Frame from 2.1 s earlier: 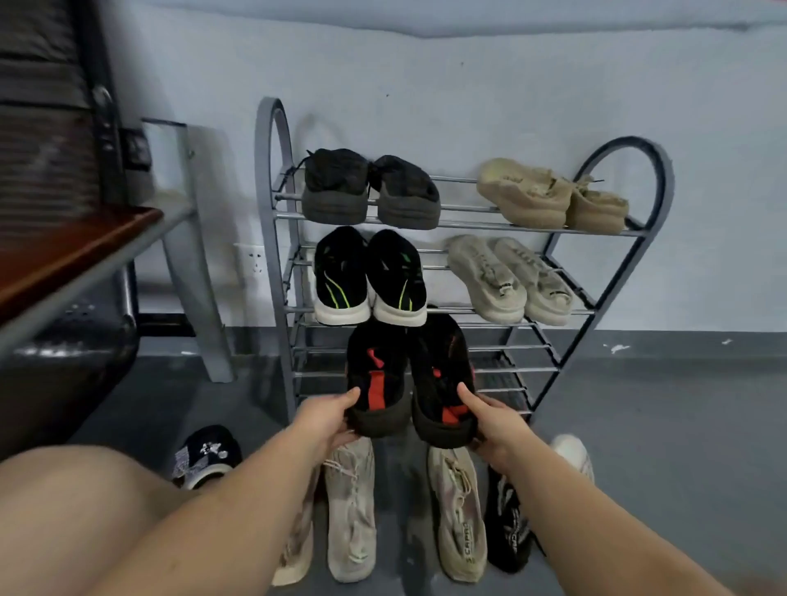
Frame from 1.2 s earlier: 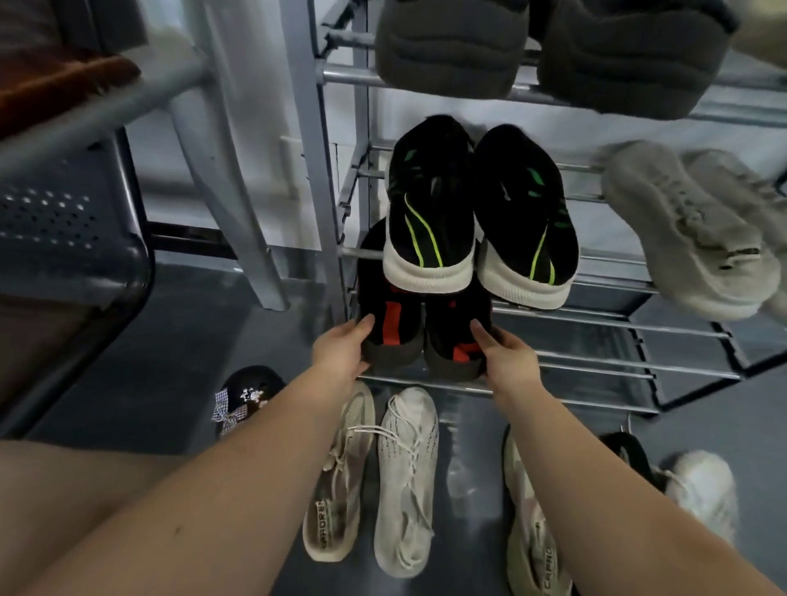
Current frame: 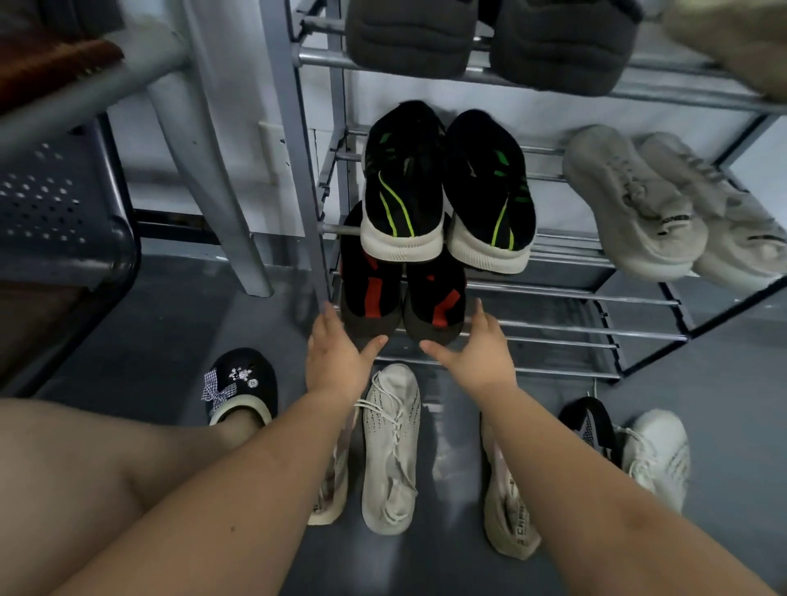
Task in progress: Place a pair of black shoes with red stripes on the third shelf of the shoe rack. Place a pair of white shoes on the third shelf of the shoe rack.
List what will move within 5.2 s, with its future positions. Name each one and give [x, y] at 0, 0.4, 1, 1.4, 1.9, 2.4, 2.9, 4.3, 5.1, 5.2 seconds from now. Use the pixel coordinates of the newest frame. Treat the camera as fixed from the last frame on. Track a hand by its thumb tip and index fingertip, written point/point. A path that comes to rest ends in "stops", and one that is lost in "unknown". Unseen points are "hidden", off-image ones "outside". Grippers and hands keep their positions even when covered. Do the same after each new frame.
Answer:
white sneaker with green label: [391, 447] [391, 447] [391, 447] [391, 447] [391, 447] [391, 447] [391, 447] [496, 448] [566, 309] [571, 298]
white sneaker with green label: [657, 458] [657, 458] [657, 458] [657, 458] [673, 480] [570, 433] [458, 438] [573, 475] [644, 329] [646, 316]
left hand: [381, 332]/[325, 299] [472, 476]/[444, 408] [616, 531]/[601, 456] [642, 526]/[619, 479] [666, 508]/[633, 483] [561, 461]/[540, 453] [455, 486]/[447, 473] [485, 499]/[466, 469] [560, 336]/[548, 329] [564, 318]/[551, 316]
right hand: [421, 341]/[477, 297] [485, 475]/[515, 399] [675, 552]/[715, 495] [645, 537]/[682, 517] [675, 511]/[656, 527] [579, 472]/[577, 477] [456, 466]/[462, 470] [597, 526]/[586, 504] [675, 337]/[665, 337] [676, 316]/[668, 319]

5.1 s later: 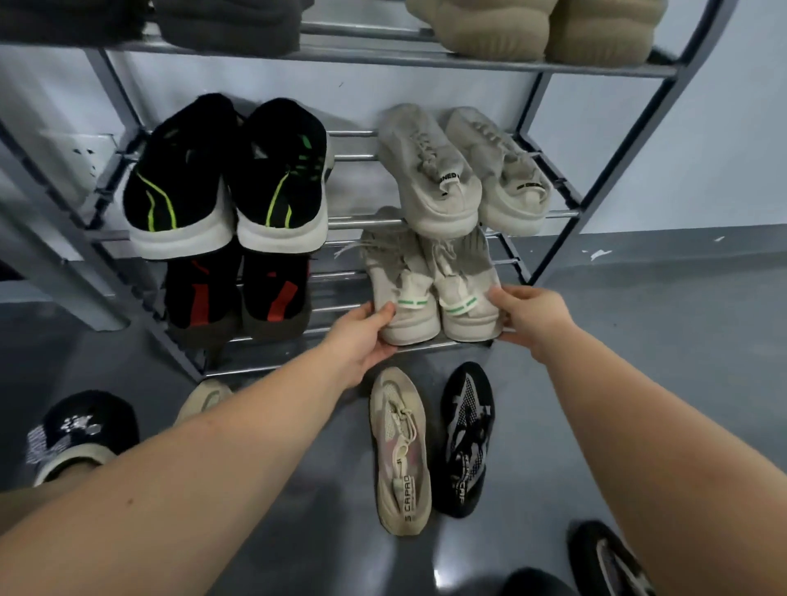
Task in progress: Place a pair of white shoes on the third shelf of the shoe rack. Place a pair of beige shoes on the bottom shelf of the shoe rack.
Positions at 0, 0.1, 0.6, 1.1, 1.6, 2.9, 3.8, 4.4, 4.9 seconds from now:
white sneaker with green label: [400, 280] [406, 270] [417, 273] [410, 268] stops
white sneaker with green label: [466, 285] [469, 274] [468, 275] [468, 263] stops
beige sneaker: [203, 399] [203, 399] [203, 399] [203, 399] [203, 399] [203, 460] [306, 459] [347, 441] [336, 455]
left hand: [394, 307]/[390, 303] [399, 289]/[396, 290] [412, 275]/[407, 278] [409, 312]/[386, 280] [328, 480]/[317, 420] [200, 483]/[191, 507] [297, 501]/[306, 489] [334, 487]/[342, 468] [323, 508]/[323, 483]
right hand: [489, 287]/[489, 289] [490, 269]/[491, 273] [489, 263]/[488, 267] [479, 279]/[499, 269] [384, 483]/[401, 406] [189, 549]/[217, 471] [308, 526]/[323, 484] [367, 480]/[391, 437] [390, 467]/[431, 457]

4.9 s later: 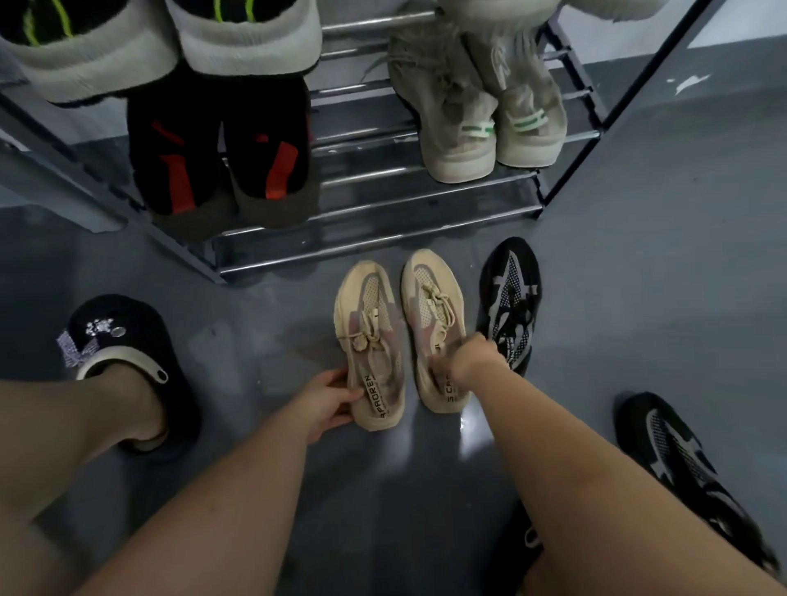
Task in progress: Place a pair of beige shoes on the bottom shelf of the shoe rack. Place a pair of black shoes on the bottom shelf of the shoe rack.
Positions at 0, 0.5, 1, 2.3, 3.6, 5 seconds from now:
beige sneaker: [370, 344] [362, 343] [331, 362] [267, 265] [260, 258] hidden
beige sneaker: [435, 328] [420, 332] [401, 349] [327, 258] [314, 250] [306, 218]
left hand: [363, 395]/[360, 371] [351, 387]/[352, 364] [320, 401]/[330, 385] [246, 268]/[242, 260] [265, 267]/[222, 250] [694, 422]/[690, 356]
right hand: [429, 354]/[471, 341] [409, 380]/[445, 353] [411, 401]/[415, 371] [327, 256]/[334, 235] [302, 262]/[334, 230] [773, 440]/[774, 359]

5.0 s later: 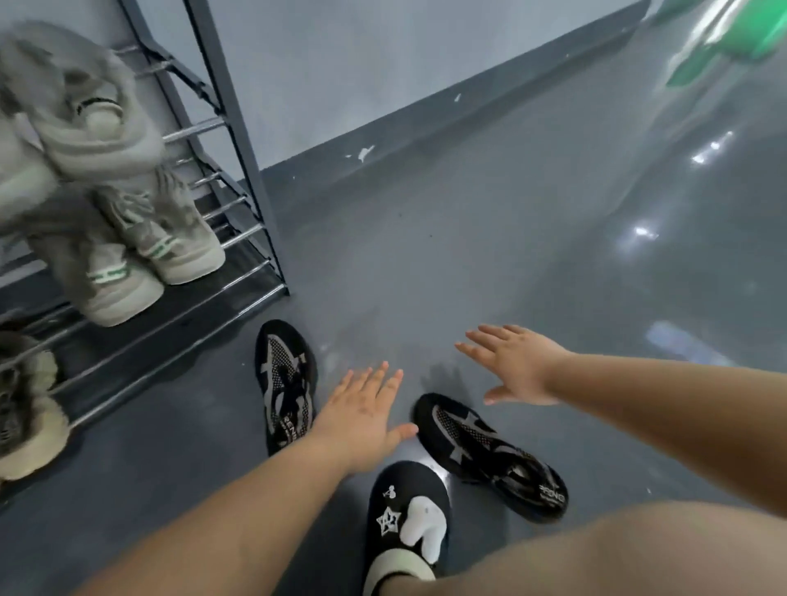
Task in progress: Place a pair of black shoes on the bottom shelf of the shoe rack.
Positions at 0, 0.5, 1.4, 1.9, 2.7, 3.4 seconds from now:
black sneaker with gray mesh: [287, 385] [287, 385] [287, 385] [287, 385] [283, 392] [249, 341]
black sneaker with gray mesh: [489, 456] [482, 453] [220, 413] [218, 409] [215, 411] [165, 375]
left hand: [413, 418]/[399, 363] [427, 432]/[413, 412] [201, 375]/[204, 383] [200, 401]/[203, 396] [227, 462]/[227, 445] [195, 406]/[178, 404]
right hand: [477, 395]/[455, 333] [443, 419]/[448, 393] [241, 331]/[257, 338] [236, 353]/[255, 354] [279, 443]/[311, 419] [266, 376]/[275, 354]

